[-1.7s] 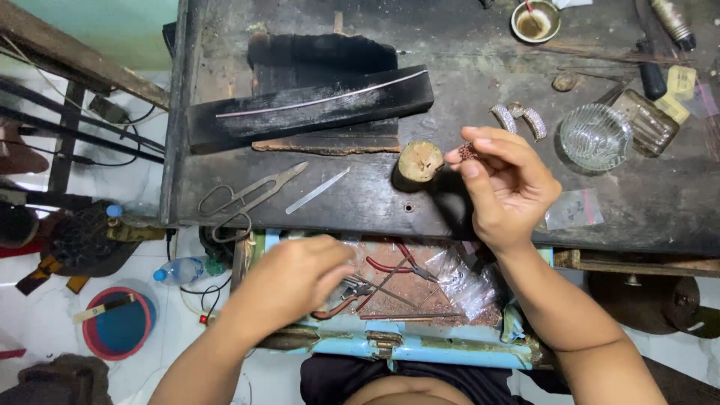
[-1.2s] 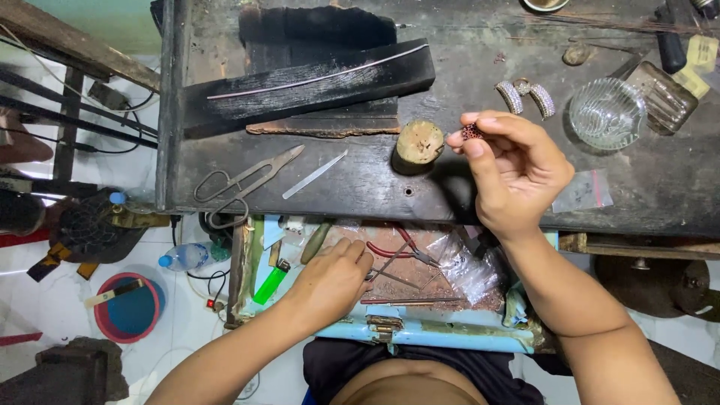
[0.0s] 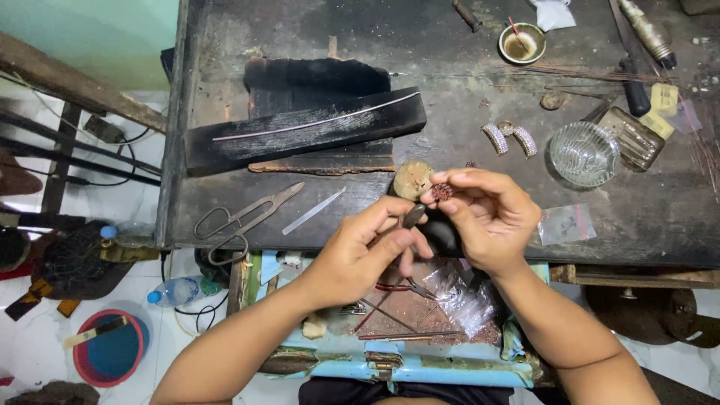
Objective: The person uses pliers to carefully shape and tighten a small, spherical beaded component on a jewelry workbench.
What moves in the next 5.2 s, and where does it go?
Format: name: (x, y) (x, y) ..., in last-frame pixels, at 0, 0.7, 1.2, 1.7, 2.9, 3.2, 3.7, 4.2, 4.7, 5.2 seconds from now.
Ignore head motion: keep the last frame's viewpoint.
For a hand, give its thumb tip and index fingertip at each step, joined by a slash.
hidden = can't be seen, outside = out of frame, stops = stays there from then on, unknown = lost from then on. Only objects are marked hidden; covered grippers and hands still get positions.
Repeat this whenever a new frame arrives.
small round copper beaded component: (441, 192) (420, 213) (423, 217) (420, 221) stops
flat pliers with worn brownish handles: (411, 218) (399, 229) (401, 232) (398, 234) (398, 234) stops
left hand: (409, 233)/(425, 221) (403, 239)/(413, 246) (403, 244)/(413, 251) (400, 243)/(409, 255) (398, 242)/(407, 256) (399, 243)/(402, 263) (402, 243)/(403, 266) (401, 247)/(405, 263) (400, 246)/(406, 259) (398, 248)/(402, 265)
right hand: (445, 200)/(453, 182) (420, 217)/(424, 209) (423, 217)/(423, 208) (422, 220)/(418, 211) (423, 220)/(416, 213) (416, 226)/(416, 215) (412, 228)/(413, 220) (422, 223)/(419, 213) (421, 222)/(413, 213) (414, 229)/(414, 217)

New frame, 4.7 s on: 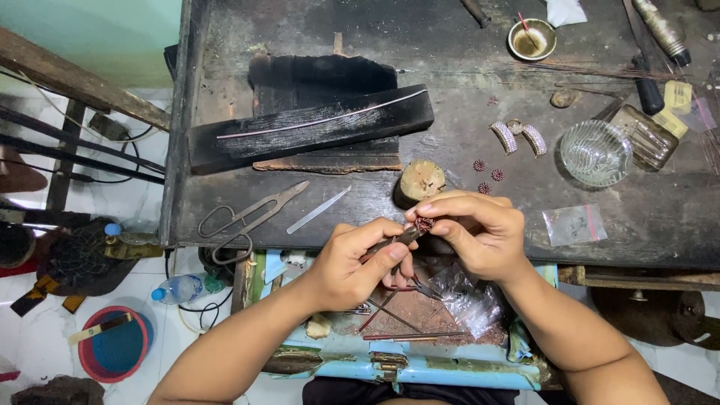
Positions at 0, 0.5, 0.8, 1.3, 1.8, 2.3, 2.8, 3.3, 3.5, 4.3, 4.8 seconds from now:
small round copper beaded component: (424, 224) (425, 226) (424, 224) (425, 226) (425, 225) (424, 226) (421, 227) (424, 224) (425, 225) (423, 232) (425, 243)
flat pliers with worn brownish handles: (403, 237) (404, 239) (404, 237) (403, 239) (402, 238) (403, 238) (402, 241) (403, 244) (403, 241) (404, 243) (404, 253)
left hand: (405, 245)/(412, 259) (403, 247)/(408, 265) (408, 246)/(413, 259) (403, 247)/(408, 266) (402, 243)/(408, 257) (404, 245)/(409, 257) (404, 245)/(407, 263) (403, 248)/(409, 266) (407, 248)/(410, 263) (405, 249)/(407, 271) (408, 256)/(407, 278)
right hand: (427, 222)/(419, 212) (420, 229)/(420, 216) (426, 224)/(420, 213) (425, 228)/(419, 215) (431, 225)/(416, 214) (429, 226)/(414, 214) (418, 230)/(416, 219) (421, 230)/(419, 216) (421, 229)/(420, 216) (418, 236)/(419, 228) (423, 246)/(423, 239)

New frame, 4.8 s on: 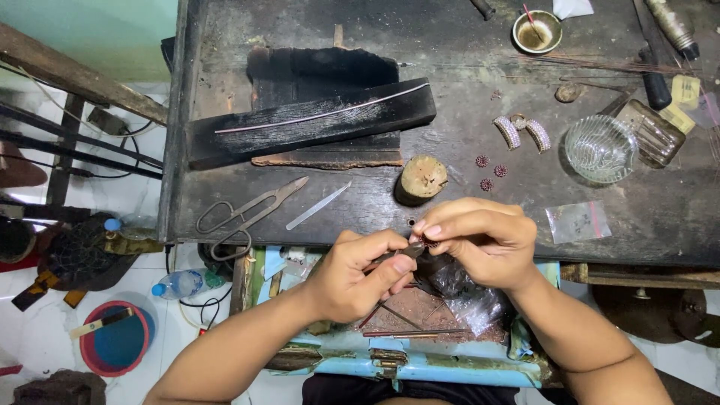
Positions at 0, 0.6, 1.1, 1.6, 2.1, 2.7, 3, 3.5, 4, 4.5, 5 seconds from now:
right hand: (424, 243)/(424, 236) (427, 236)/(422, 225) (420, 242)/(423, 231) (423, 233)/(418, 219) (420, 237)/(420, 227) (426, 237)/(418, 225) (422, 242)/(421, 231) (424, 234)/(419, 221) (420, 239)/(418, 228) (420, 238)/(428, 229) (428, 241)/(438, 235)

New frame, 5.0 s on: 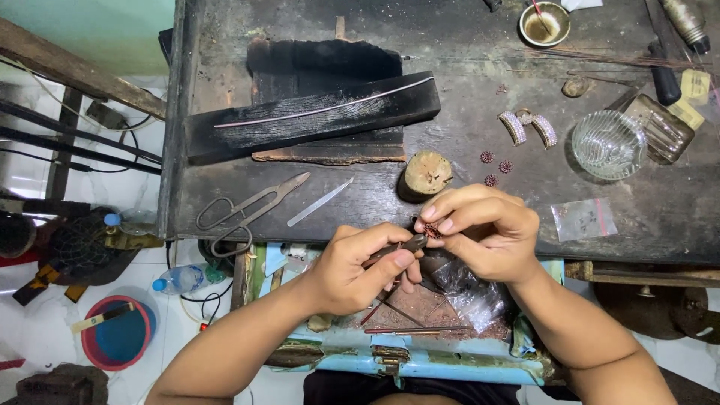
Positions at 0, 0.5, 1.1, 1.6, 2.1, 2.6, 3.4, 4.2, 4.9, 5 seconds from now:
small round copper beaded component: (433, 231) (432, 234) (431, 239) (431, 241) (430, 240) (429, 241) (448, 206) (450, 216) (441, 212) (439, 215)
flat pliers with worn brownish handles: (408, 245) (408, 246) (408, 251) (408, 249) (406, 248) (406, 252) hidden hidden (383, 327) (383, 327)
red-handled needle-nose pliers: hidden hidden hidden hidden hidden hidden hidden (443, 298) (414, 253) (413, 253)
left hand: (410, 249)/(418, 265) (410, 250)/(412, 271) (412, 250)/(412, 272) (407, 252)/(411, 276) (407, 251)/(410, 271) (403, 256)/(406, 271) (416, 289)/(416, 289) (444, 305)/(450, 299) (415, 261)/(433, 261) (416, 261)/(433, 260)
right hand: (433, 239)/(443, 232) (430, 241)/(441, 237) (427, 246)/(435, 235) (427, 251)/(440, 252) (428, 246)/(439, 250) (423, 249)/(436, 244) (442, 218)/(457, 203) (452, 226)/(464, 209) (442, 222)/(452, 207) (439, 223)/(449, 208)

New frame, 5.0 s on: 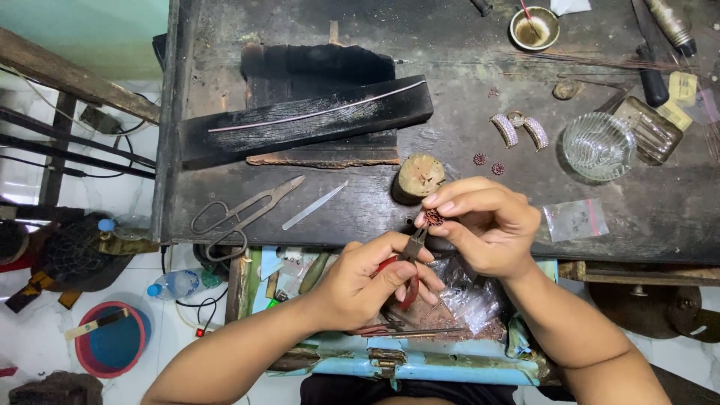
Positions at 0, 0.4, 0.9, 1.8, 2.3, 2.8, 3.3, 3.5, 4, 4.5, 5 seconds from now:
small round copper beaded component: (433, 217) (434, 220) (435, 222) (435, 226) (436, 233) (433, 230) (428, 227) (438, 219) (448, 207) (460, 205) (461, 212)
red-handled needle-nose pliers: (408, 255) (407, 253) (407, 254) (407, 255) (407, 259) (405, 255) (400, 254) (400, 255) (414, 290) (419, 316) (414, 309)
left hand: (411, 263)/(428, 262) (411, 262)/(427, 261) (410, 259)/(429, 267) (408, 262)/(420, 282) (406, 269)/(397, 291) (404, 263)/(395, 287) (403, 255)/(397, 288) (404, 260)/(402, 290) (426, 299)/(423, 295) (430, 334)/(423, 314) (426, 326)/(417, 307)
right hand: (434, 225)/(444, 210) (433, 228)/(443, 215) (431, 227)/(443, 217) (426, 233)/(442, 224) (438, 237)/(440, 224) (434, 232)/(438, 222) (424, 231)/(428, 218) (436, 225)/(443, 212) (447, 220)/(457, 200) (456, 217)/(482, 193) (453, 218)/(478, 207)

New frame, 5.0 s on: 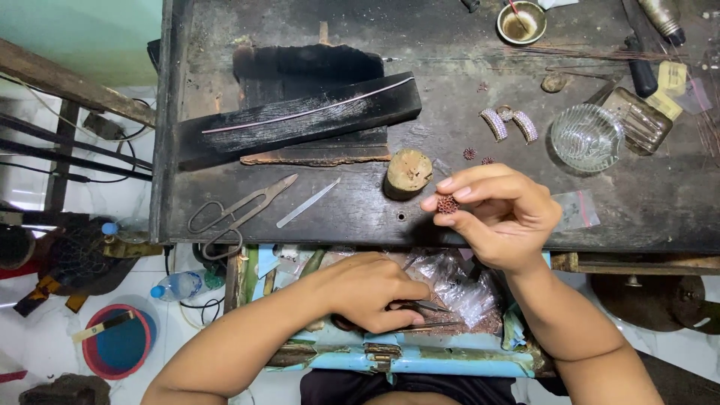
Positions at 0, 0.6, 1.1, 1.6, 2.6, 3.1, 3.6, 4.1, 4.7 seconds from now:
small round copper beaded component: (447, 205) (431, 214) (425, 217) stops
red-handled needle-nose pliers: (407, 303) (400, 280) (399, 271) (397, 263) (395, 240) (410, 246) (404, 237) (394, 221) (391, 212)
left hand: (419, 319)/(411, 301) (413, 295)/(417, 286) (414, 288)/(409, 283) (410, 282)/(412, 276) (407, 257)/(405, 264) (419, 256)/(417, 247) (416, 251)/(396, 253) (405, 235)/(403, 242) (396, 221)/(406, 236)
right hand: (440, 211)/(462, 199) (437, 219)/(432, 205) (446, 182)/(443, 166) outside (456, 182)/(454, 178) outside/(191, 373) outside/(120, 377) (236, 394)/(250, 364) (471, 184)/(469, 178)

